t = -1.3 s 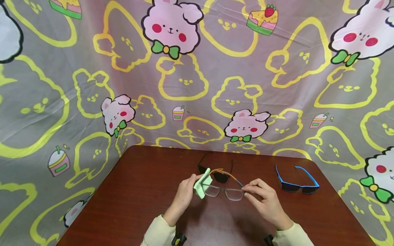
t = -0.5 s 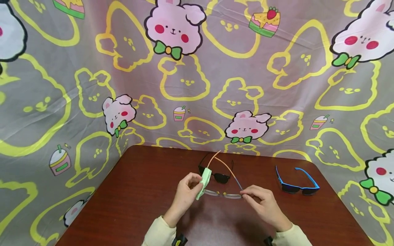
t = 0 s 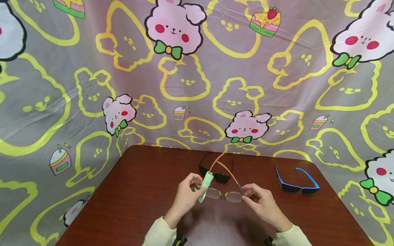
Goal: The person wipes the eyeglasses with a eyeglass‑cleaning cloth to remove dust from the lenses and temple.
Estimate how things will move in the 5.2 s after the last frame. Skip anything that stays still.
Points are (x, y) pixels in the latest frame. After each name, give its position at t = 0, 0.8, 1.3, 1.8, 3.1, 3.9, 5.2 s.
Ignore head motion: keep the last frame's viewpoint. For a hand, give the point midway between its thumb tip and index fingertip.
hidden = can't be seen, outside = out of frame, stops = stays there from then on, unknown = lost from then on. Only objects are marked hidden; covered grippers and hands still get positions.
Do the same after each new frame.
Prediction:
clear eyeglasses with orange temples: (223, 195) (222, 194) (221, 194) (219, 197) (215, 204) stops
light green cleaning cloth: (206, 185) (204, 183) (202, 183) (201, 183) (200, 174) (195, 170) (194, 166)
left hand: (204, 185) (204, 185) (201, 184) (202, 184) (200, 176) (196, 173) (194, 168)
right hand: (242, 195) (242, 195) (241, 198) (238, 200) (233, 208) stops

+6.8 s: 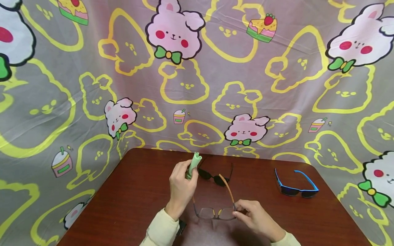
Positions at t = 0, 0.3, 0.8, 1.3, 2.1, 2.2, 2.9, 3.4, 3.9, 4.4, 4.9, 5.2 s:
clear eyeglasses with orange temples: (217, 215) (218, 206) (223, 192) (224, 190) stops
light green cleaning cloth: (194, 165) (194, 168) (200, 173) (208, 180) (212, 182) (213, 183) (212, 182) (214, 182) (214, 181) (217, 184) (214, 180) (213, 180)
left hand: (194, 165) (193, 168) (198, 174) (204, 182) (209, 186) (209, 186) (211, 187) (212, 188) (212, 188) (215, 192) (213, 187) (212, 188)
right hand: (234, 215) (237, 207) (242, 196) (243, 194) (245, 194) (245, 194) (247, 195) (247, 193) (245, 194) (244, 194) (244, 197) (247, 195)

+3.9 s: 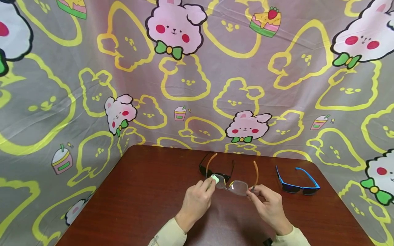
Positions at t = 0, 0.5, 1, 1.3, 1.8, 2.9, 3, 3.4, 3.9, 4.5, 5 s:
clear eyeglasses with orange temples: (228, 187) (226, 187) (226, 187) (228, 188) (227, 188) (223, 186) (223, 186) (223, 188) (221, 191) stops
light green cleaning cloth: (215, 179) (218, 182) (215, 177) (214, 178) (221, 185) (230, 189) (230, 189) (229, 190) (231, 194) (235, 195) (235, 193)
left hand: (213, 186) (216, 190) (214, 184) (213, 186) (217, 193) (226, 193) (226, 193) (225, 195) (226, 198) (231, 201) (232, 200)

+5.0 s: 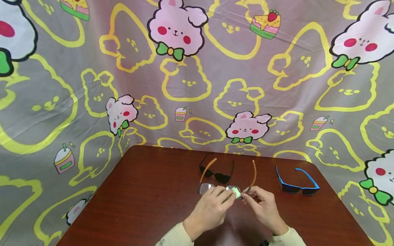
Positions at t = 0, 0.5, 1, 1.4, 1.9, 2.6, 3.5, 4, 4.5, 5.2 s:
clear eyeglasses with orange temples: (221, 191) (220, 191) (222, 193) (222, 195) (221, 200) (230, 205) (234, 206) (237, 207) (238, 208) (239, 213)
light green cleaning cloth: (236, 193) (234, 191) (233, 191) (234, 196) (232, 193) (226, 184) (226, 185) (227, 185) (226, 196) (226, 200)
left hand: (232, 199) (230, 197) (229, 198) (229, 203) (226, 198) (221, 191) (226, 193) (226, 194) (228, 195) (229, 200)

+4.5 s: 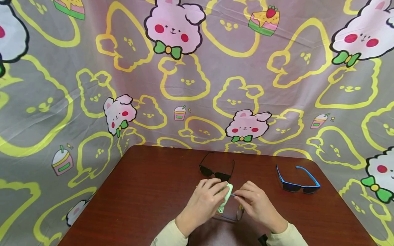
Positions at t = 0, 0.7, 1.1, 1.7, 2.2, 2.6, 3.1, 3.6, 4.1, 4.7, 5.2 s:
clear eyeglasses with orange temples: (238, 208) (239, 213) (237, 214) (238, 217) (239, 218) (242, 219) (241, 219) (243, 219) stops
light green cleaning cloth: (226, 196) (226, 200) (227, 197) (226, 199) (227, 200) (227, 206) (225, 203) (223, 200) (220, 200) (217, 197) (215, 195)
left hand: (227, 195) (228, 200) (227, 196) (225, 199) (226, 200) (230, 203) (227, 201) (225, 198) (223, 196) (220, 193) (219, 191)
right hand: (233, 198) (233, 201) (232, 202) (232, 204) (233, 205) (233, 204) (234, 203) (236, 203) (238, 203) stops

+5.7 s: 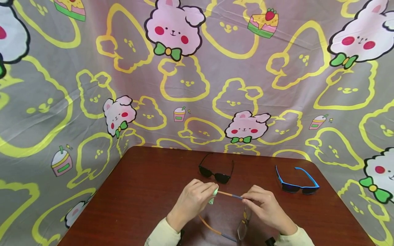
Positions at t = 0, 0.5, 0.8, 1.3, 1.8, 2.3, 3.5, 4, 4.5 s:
clear eyeglasses with orange temples: (246, 217) (248, 217) (248, 217) (250, 217) (261, 212) (264, 203) (262, 193) (260, 188) (257, 186)
light green cleaning cloth: (214, 195) (209, 191) (208, 191) (205, 189) (192, 187) (189, 182) (191, 187) stops
left hand: (217, 190) (213, 186) (212, 186) (208, 185) (195, 186) (190, 185) (190, 187) stops
right hand: (242, 202) (245, 201) (246, 201) (249, 201) (267, 194) (277, 186) (277, 182) (276, 182) (274, 182)

